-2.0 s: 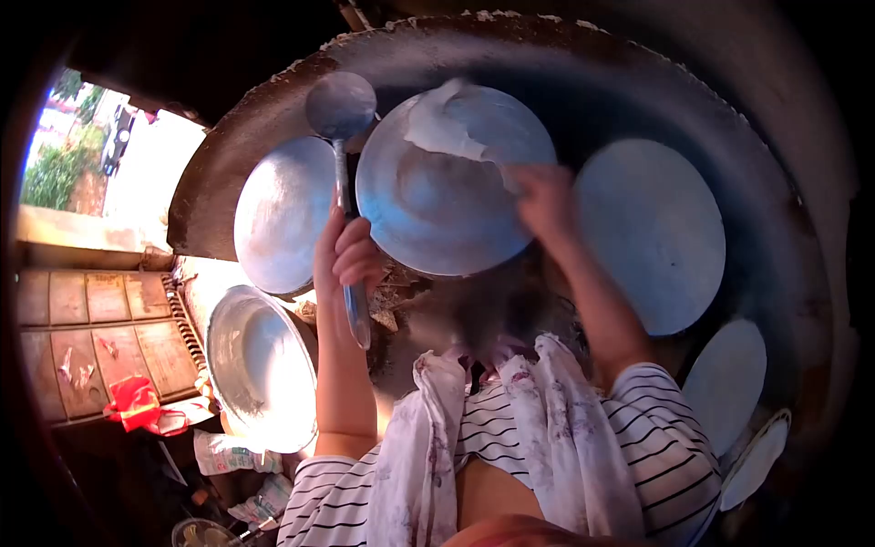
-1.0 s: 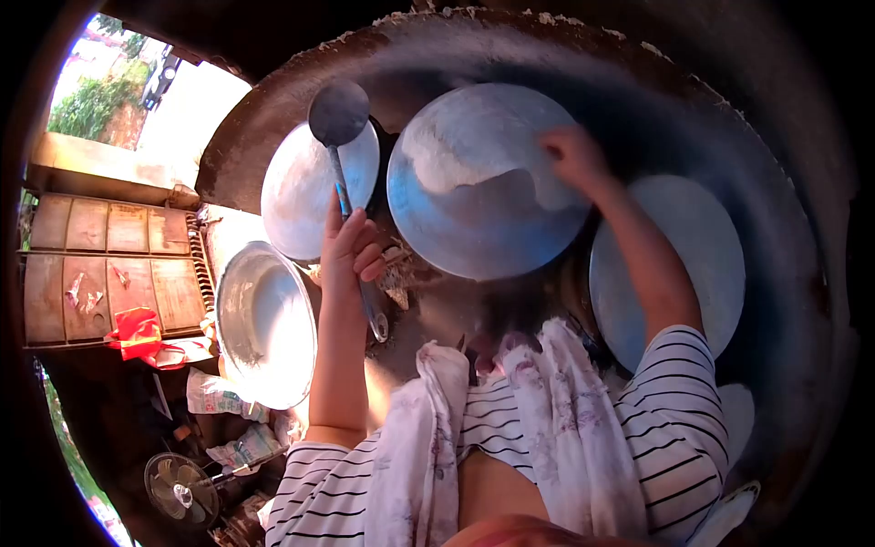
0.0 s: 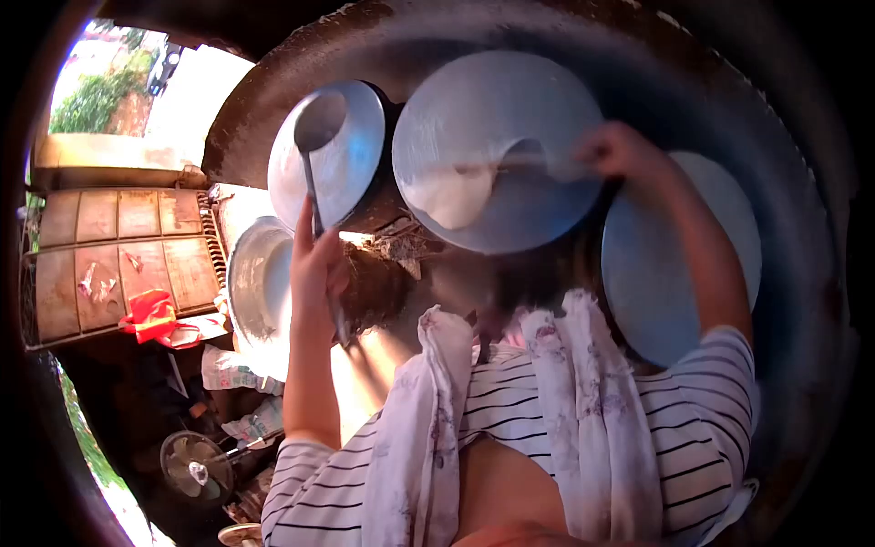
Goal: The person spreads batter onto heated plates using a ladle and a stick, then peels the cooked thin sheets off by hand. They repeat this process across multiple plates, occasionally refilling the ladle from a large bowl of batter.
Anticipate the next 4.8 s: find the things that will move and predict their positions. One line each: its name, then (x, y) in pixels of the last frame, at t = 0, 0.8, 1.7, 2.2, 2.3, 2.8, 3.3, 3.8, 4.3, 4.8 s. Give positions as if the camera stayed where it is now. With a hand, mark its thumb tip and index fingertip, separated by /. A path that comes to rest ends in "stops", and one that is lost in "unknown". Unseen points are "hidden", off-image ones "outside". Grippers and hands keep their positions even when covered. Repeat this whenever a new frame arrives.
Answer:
metal ladle: (310, 191) (282, 207) (260, 246) (364, 223) (398, 219) (491, 195) (455, 181) (422, 230) (286, 186) (331, 142)
long flat spreading stick: (513, 164) (392, 201) (503, 280) (561, 266) (572, 236) (595, 255) (547, 228) (523, 224) (417, 237) (364, 156)
left hand: (332, 235)/(310, 202) (295, 239)/(287, 191) (258, 269)/(264, 232) (354, 253)/(374, 210) (388, 259)/(407, 207) (474, 198)/(487, 189) (461, 173)/(442, 187) (413, 224)/(392, 244) (284, 180)/(277, 197) (333, 153)/(338, 127)
right hand: (597, 172)/(576, 161) (416, 258)/(423, 245) (497, 314)/(509, 299) (559, 315)/(564, 297) (573, 273)/(579, 255) (581, 294)/(594, 276) (565, 291)/(571, 272) (519, 279)/(535, 259) (431, 307)/(430, 287) (363, 200)/(366, 178)

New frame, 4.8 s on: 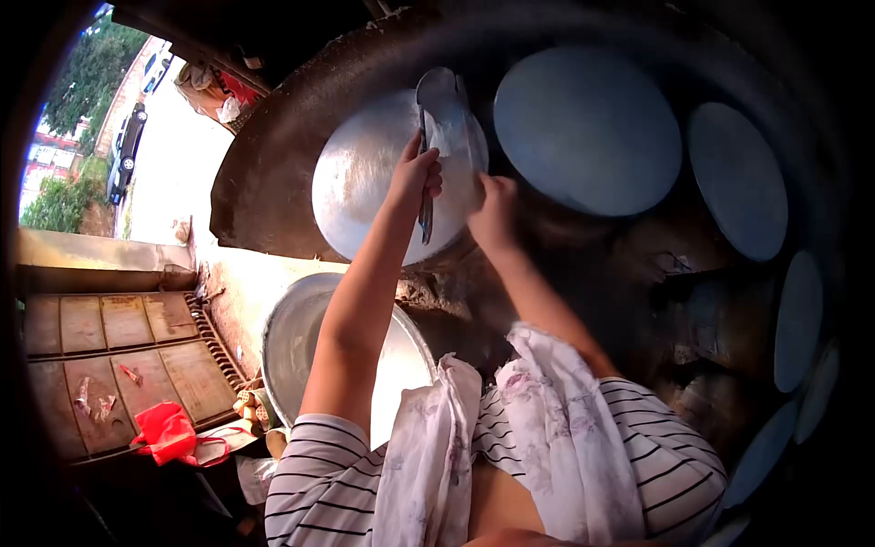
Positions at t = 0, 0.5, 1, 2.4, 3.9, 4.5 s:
metal ladle: (424, 144) (380, 143) (298, 177) (269, 205) (251, 208) (279, 215)
long flat spreading stick: (473, 150) (436, 145) (439, 132) (371, 145) (389, 203) (419, 202)
left hand: (436, 152)/(424, 129) (391, 157)/(378, 133) (295, 187)/(295, 216) (291, 221)/(271, 204) (288, 217)/(255, 220) (316, 226)/(279, 216)
right hand: (478, 203)/(481, 175) (451, 197)/(447, 186) (458, 185)/(449, 171) (427, 150)/(413, 149) (446, 162)/(427, 167) (493, 204)/(471, 203)

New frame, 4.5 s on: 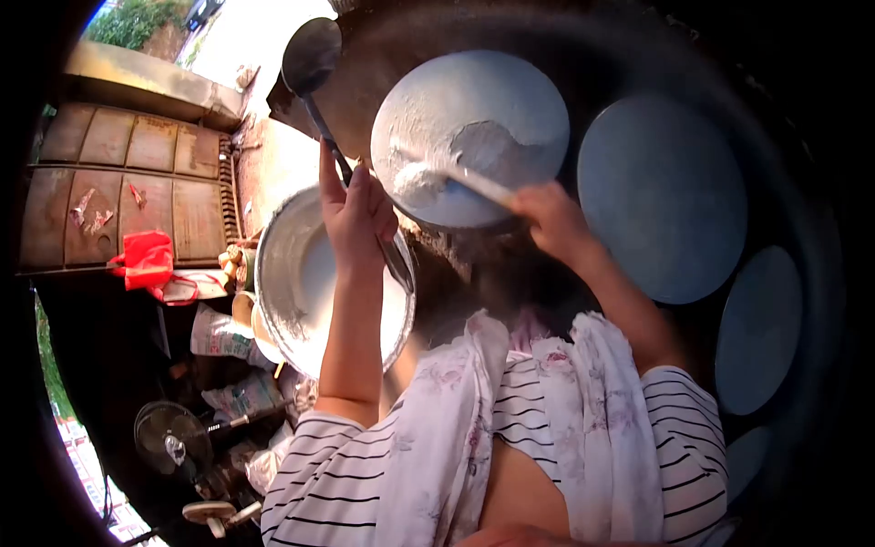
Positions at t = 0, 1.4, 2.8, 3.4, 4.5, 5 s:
metal ladle: (330, 141) (237, 243) (445, 151) (409, 163) (286, 275) hidden
long flat spreading stick: (472, 179) (494, 252) (523, 158) (509, 167) (487, 215) (580, 453)
left hand: (360, 170)/(330, 139) (268, 289)/(245, 244) (456, 169)/(454, 134) (411, 153)/(395, 178) (286, 257)/(286, 271) (457, 330)/(457, 335)
right hand: (538, 219)/(519, 207) (495, 289)/(503, 272) (541, 203)/(542, 182) (539, 220)/(535, 200) (504, 283)/(502, 262) (538, 481)/(554, 473)

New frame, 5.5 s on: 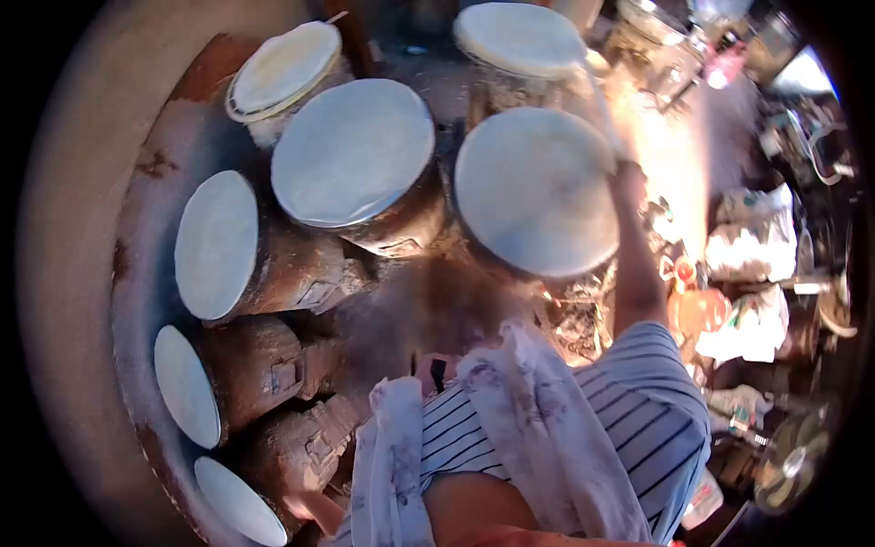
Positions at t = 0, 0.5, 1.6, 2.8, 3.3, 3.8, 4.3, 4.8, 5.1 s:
long flat spreading stick: (610, 126) (665, 116) outside (378, 91) outside outside outside outside outside
thin round cooked sheet: (536, 191) (561, 178) (506, 8) (521, 47) stops
left hand: (266, 431)/(268, 427) (446, 112)/(437, 93) (294, 119)/(293, 109) (379, 472)/(364, 473) outside outside outside outside outside
right hand: (613, 173)/(621, 165) (644, 167)/(652, 171) outside (419, 160)/(434, 155) (344, 531)/(330, 537) outside outside outside outside

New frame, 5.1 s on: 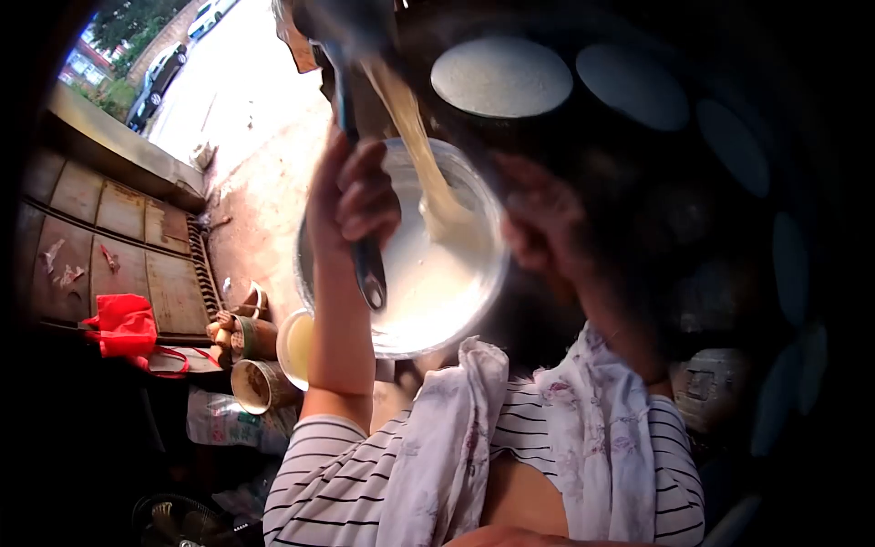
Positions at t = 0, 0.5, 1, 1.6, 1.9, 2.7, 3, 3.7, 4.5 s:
metal ladle: (349, 123) (384, 214) (521, 216) (718, 528) (675, 538) (703, 508) (716, 494) (737, 464) (749, 467)
long flat spreading stick: (472, 153) (461, 228) (596, 248) (677, 498) (620, 537) (653, 527) (656, 531) (677, 525) (702, 505)
left hand: (341, 133)/(339, 171) (374, 214)/(362, 235) (503, 231)/(521, 210) (725, 520)/(718, 517) (677, 533)/(676, 535) (699, 509)/(699, 515) (713, 490)/(715, 499) (731, 462)/(738, 470) (739, 471)/(747, 464)
right hand: (512, 195)/(494, 161) (498, 277)/(485, 256) (590, 319)/(593, 292) (620, 496)/(631, 502) (607, 525)/(610, 532) (648, 496)/(651, 506) (648, 507)/(652, 516) (666, 510)/(668, 513) (676, 515)/(685, 511)

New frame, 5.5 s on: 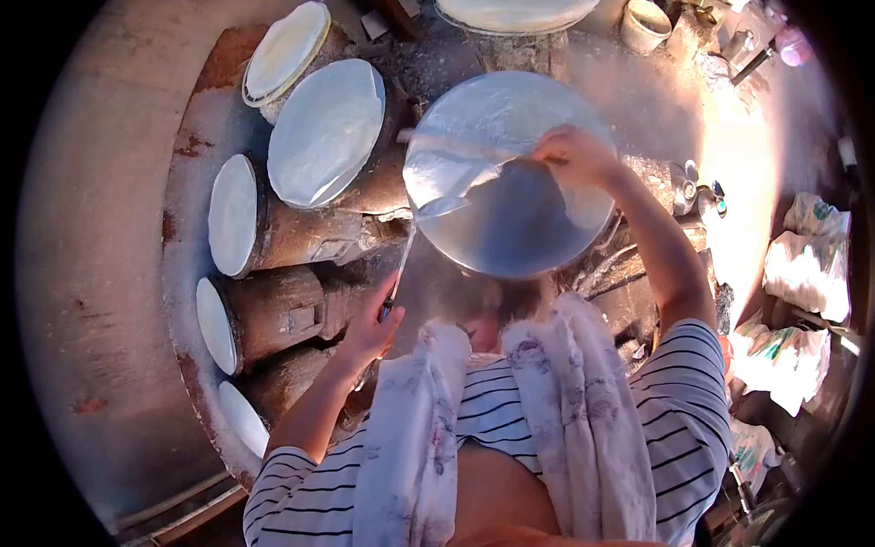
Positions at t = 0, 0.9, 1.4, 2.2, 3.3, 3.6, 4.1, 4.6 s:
metal ladle: (403, 263) (313, 237) (249, 246) (325, 238) (522, 215) (444, 219) (441, 255) (385, 279)
long flat spreading stick: (485, 150) (518, 236) (449, 276) (455, 281) (563, 231) (558, 234) (515, 283) (519, 232)
left hand: (404, 312)/(397, 276) (328, 281)/(312, 232) (263, 285)/(257, 245) (333, 284)/(329, 232) (526, 249)/(527, 196) (446, 218)/(449, 210) (453, 245)/(444, 258) (377, 291)/(369, 315)
right hand: (559, 176)/(542, 167) (532, 314)/(536, 292) (432, 302)/(447, 293) (469, 337)/(472, 321) (572, 293)/(580, 265) (572, 302)/(574, 280) (502, 328)/(513, 309) (535, 310)/(537, 293)

